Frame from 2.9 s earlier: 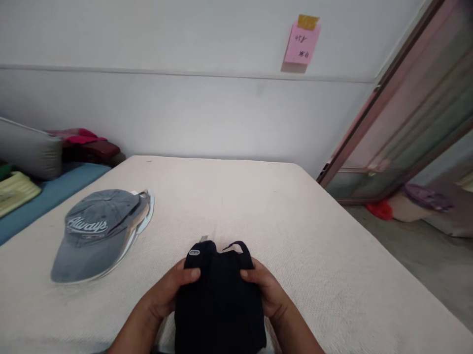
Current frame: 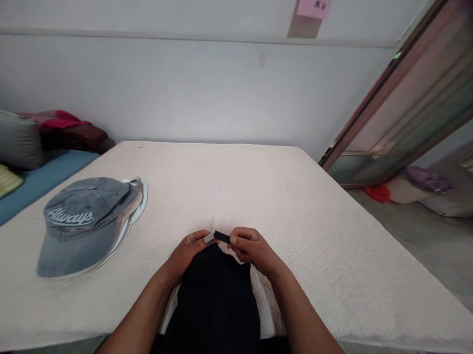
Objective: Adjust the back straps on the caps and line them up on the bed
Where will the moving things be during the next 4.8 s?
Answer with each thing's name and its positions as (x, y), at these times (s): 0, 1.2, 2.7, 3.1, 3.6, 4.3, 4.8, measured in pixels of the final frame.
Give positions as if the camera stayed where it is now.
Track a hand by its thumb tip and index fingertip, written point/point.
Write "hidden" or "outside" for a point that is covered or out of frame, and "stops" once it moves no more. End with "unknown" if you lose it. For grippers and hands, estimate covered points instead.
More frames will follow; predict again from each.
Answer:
navy blue baseball cap: (214, 297) (213, 305) (216, 309) stops
left hand: (212, 238)/(215, 237) (216, 246)/(214, 257) (222, 252)/(223, 253) (223, 253)/(227, 259) (219, 252)/(218, 257) (217, 249)/(223, 248) (222, 257)/(222, 255)
right hand: (229, 237)/(232, 248) (229, 251)/(231, 257) (226, 250)/(228, 253) (226, 250)/(224, 250) (228, 247)/(228, 249) (233, 242)/(230, 246) (228, 249)/(227, 247)

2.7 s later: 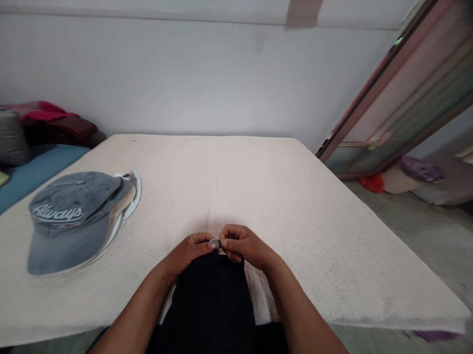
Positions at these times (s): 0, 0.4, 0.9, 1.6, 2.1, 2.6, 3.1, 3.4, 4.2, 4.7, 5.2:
navy blue baseball cap: (211, 301) (210, 302) (210, 299) (208, 298) (210, 300) (210, 300) (210, 300) (213, 300) (213, 300) (216, 289) (204, 249)
left hand: (217, 244)/(218, 245) (218, 246)/(222, 252) (214, 245)/(213, 249) (211, 242)/(218, 241) (217, 250)/(217, 248) (212, 236)/(211, 249) (211, 240)/(209, 250) (213, 241)/(210, 251) (215, 241)/(210, 252) (203, 231)/(210, 244) (176, 223)/(182, 217)
right hand: (221, 243)/(223, 246) (221, 243)/(219, 242) (222, 239)/(223, 242) (228, 235)/(225, 239) (222, 241)/(222, 239) (219, 244)/(218, 240) (223, 240)/(227, 245) (224, 236)/(229, 245) (222, 241)/(227, 249) (235, 222)/(237, 232) (248, 209)/(237, 219)

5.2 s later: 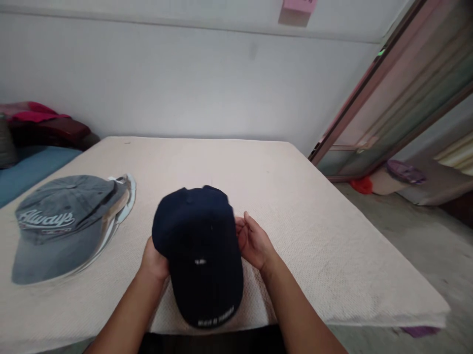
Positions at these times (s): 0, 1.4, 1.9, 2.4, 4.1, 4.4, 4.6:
navy blue baseball cap: (200, 253) hidden (307, 178) stops
left hand: (172, 227)/(178, 221) (184, 227)/(185, 224) (137, 233)/(133, 230) (86, 266)/(77, 268) (48, 276)/(41, 277) (50, 274)/(43, 278) (43, 279)/(43, 276)

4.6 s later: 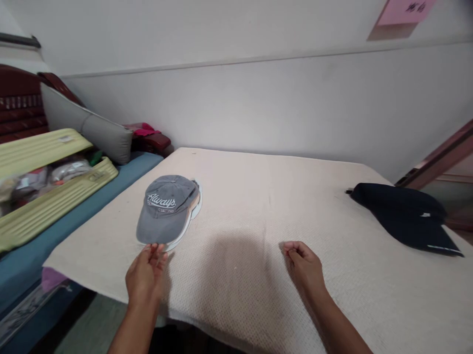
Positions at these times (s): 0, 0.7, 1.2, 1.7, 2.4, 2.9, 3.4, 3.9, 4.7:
gray "Always" baseball cap: (165, 207) (165, 207) (163, 201) (179, 194) (279, 272) (271, 313) (270, 316) (274, 321) (273, 325)
left hand: (151, 249)/(152, 246) (150, 250)/(156, 248) (147, 242)/(147, 242) (189, 217)/(187, 221) (241, 241)/(262, 254) (268, 280)/(270, 269) (258, 263)/(263, 250) (276, 254)/(277, 255) (274, 252)/(277, 257)
right hand: (287, 248)/(285, 247) (288, 249)/(284, 248) (287, 250)/(283, 249) (283, 246)/(281, 247) (323, 260)/(306, 249) (317, 261)/(300, 256) (288, 255)/(278, 263) (310, 236)/(296, 239) (284, 247)/(280, 257)

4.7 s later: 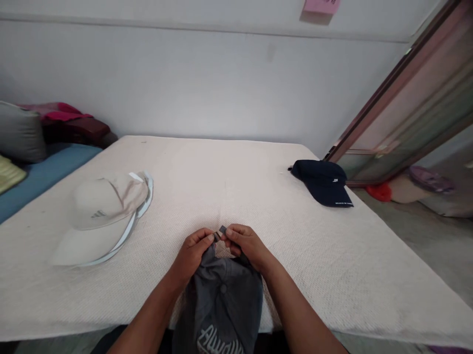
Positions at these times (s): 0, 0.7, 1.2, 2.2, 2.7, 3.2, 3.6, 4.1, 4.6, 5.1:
left hand: (217, 236)/(219, 240) (218, 237)/(219, 241) (221, 246)/(218, 251) (219, 246)/(219, 247) (216, 250)/(214, 246) (221, 249)/(217, 248) (222, 250)/(217, 250) (222, 251)/(218, 247) (221, 251)/(220, 251) (219, 250)/(218, 252)
right hand: (225, 230)/(224, 240) (223, 240)/(226, 247) (224, 252)/(226, 260) (221, 248)/(222, 245) (226, 242)/(226, 239) (223, 246)/(223, 244) (223, 248)/(222, 244) (224, 250)/(222, 246) stops

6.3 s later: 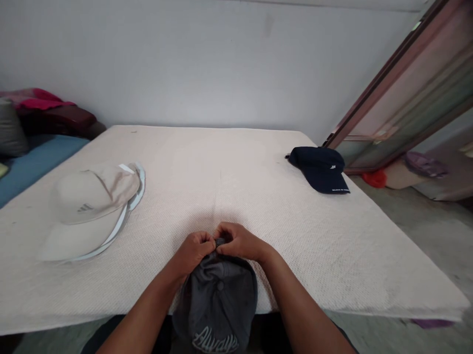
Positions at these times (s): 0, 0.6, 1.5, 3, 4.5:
gray "Always" baseball cap: (217, 300) (218, 300) (217, 299) (217, 298) (192, 238)
left hand: (215, 247)/(212, 248) (213, 246)/(209, 247) (215, 236)/(210, 239) (211, 233)/(211, 241) (153, 210)/(155, 202)
right hand: (222, 249)/(217, 242) (217, 249)/(217, 240) (216, 244)/(216, 234) (223, 237)/(219, 233) (234, 243)/(228, 233)

